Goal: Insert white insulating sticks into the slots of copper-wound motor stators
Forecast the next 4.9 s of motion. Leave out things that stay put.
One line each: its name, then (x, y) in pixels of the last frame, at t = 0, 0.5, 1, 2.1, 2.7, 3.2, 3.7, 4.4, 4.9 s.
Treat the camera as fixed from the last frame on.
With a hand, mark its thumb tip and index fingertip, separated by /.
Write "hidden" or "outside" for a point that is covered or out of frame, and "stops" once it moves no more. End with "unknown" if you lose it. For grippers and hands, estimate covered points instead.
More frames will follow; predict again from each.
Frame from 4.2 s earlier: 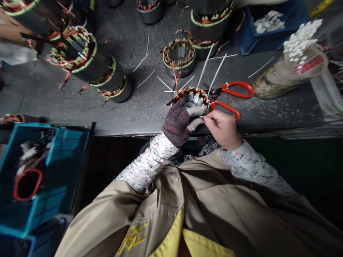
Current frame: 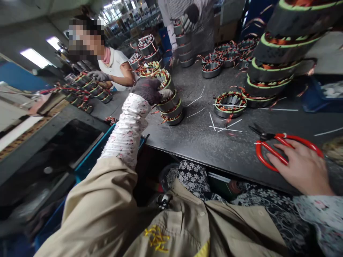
copper-wound stator: (160, 81) (153, 80) stops
copper-wound stator: (230, 105) (231, 101) (231, 132) hidden (238, 141) (237, 143) (236, 148) (237, 146) (238, 146)
red-handled scissors: (279, 146) (276, 145) (276, 146) (277, 145) (286, 145) (284, 140) (288, 142) stops
white insulating stick: hidden hidden hidden hidden hidden hidden outside (260, 166) (265, 180)
left hand: (171, 89)/(160, 86) (234, 116)/(231, 106) (239, 150)/(231, 136) unknown
right hand: (268, 150)/(264, 143) (269, 151)/(268, 146) (269, 151)/(268, 146) (273, 151)/(272, 147) (264, 158)/(260, 158) (287, 151)/(281, 149) outside (269, 179)/(259, 182) (279, 195)/(273, 202)

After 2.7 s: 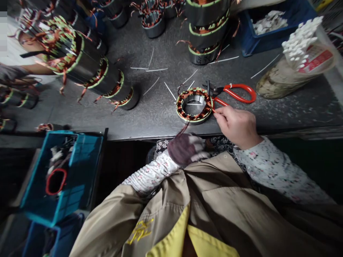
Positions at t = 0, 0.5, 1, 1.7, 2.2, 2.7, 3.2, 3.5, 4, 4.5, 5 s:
copper-wound stator: (194, 105) (193, 106) (192, 112) (193, 110) (194, 109) (193, 109) (192, 109) (192, 109) (195, 109) stops
white insulating stick: hidden hidden (324, 65) (212, 122) (217, 133) (208, 124) (211, 125) (207, 128) (206, 111) (222, 100) (220, 94)
left hand: (204, 146)/(204, 143) (203, 122)/(203, 114) (203, 126)/(204, 109) (205, 123)/(198, 98) (204, 124)/(199, 99) unknown
right hand: (216, 113)/(215, 114) (233, 100)/(229, 100) (318, 67)/(309, 67) (218, 131)/(213, 136) (227, 141)/(224, 148) (212, 124)/(210, 131) (213, 125)/(216, 136) (223, 135)/(218, 144) (195, 118)/(200, 118) (195, 125)/(196, 123) (291, 72)/(304, 67)

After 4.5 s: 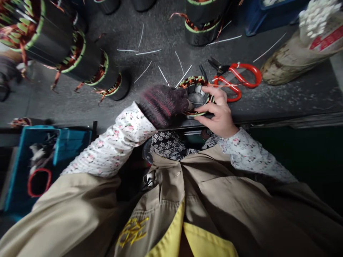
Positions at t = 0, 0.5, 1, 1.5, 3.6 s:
copper-wound stator: (195, 96) (197, 96) (189, 99) (189, 98) (197, 99)
white insulating stick: (224, 86) (222, 79) (213, 63) (217, 60) (226, 53)
white insulating stick: hidden hidden (326, 30) (219, 123) (253, 83)
left hand: (194, 108)/(183, 102) (194, 118)/(191, 113) (202, 115)/(199, 110) (202, 115)/(200, 96) (189, 115)/(192, 109)
right hand: (193, 115)/(194, 113) (301, 52)/(317, 45) (312, 42)/(316, 38) (233, 137)/(228, 141) (210, 118)/(200, 114)

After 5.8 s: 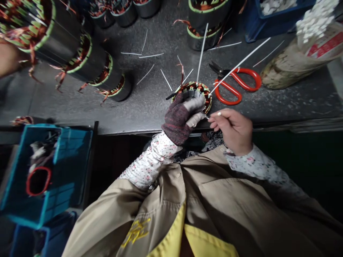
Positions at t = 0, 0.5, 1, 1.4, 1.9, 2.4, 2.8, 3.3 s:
copper-wound stator: (193, 100) (192, 99) (192, 100) (191, 101) (192, 99) (188, 102) (189, 104) (182, 106)
red-handled scissors: (233, 81) (233, 81) (233, 81) (233, 81) (233, 81) (233, 81) (224, 82) (216, 110)
white insulating stick: (203, 53) (201, 53) (204, 54) (200, 54) (202, 52) (202, 56) (205, 61) (191, 66)
white insulating stick: (240, 64) (239, 65) (241, 65) (238, 65) (240, 64) (250, 64) (234, 81) (220, 92)
white insulating stick: (211, 116) (205, 117) (206, 117) (207, 118) (212, 121) (215, 106) hidden hidden
left hand: (201, 113)/(203, 99) (204, 115)/(207, 110) (204, 115)/(207, 109) (204, 116)/(206, 111) (204, 116)/(196, 116) (201, 120)/(193, 117) (201, 125)/(192, 112) (192, 128)/(180, 118)
right hand: (213, 117)/(210, 122) (208, 115)/(211, 123) (204, 115)/(211, 123) (219, 115)/(224, 127) (230, 124)/(225, 136) (200, 103)/(207, 108) (225, 91)/(225, 73) (207, 107)/(209, 98)

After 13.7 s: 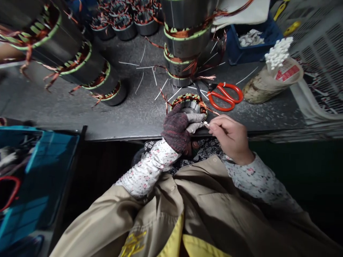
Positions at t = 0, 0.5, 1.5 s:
right hand: (210, 125)/(208, 132) (208, 122)/(210, 129) (206, 128)/(214, 140)

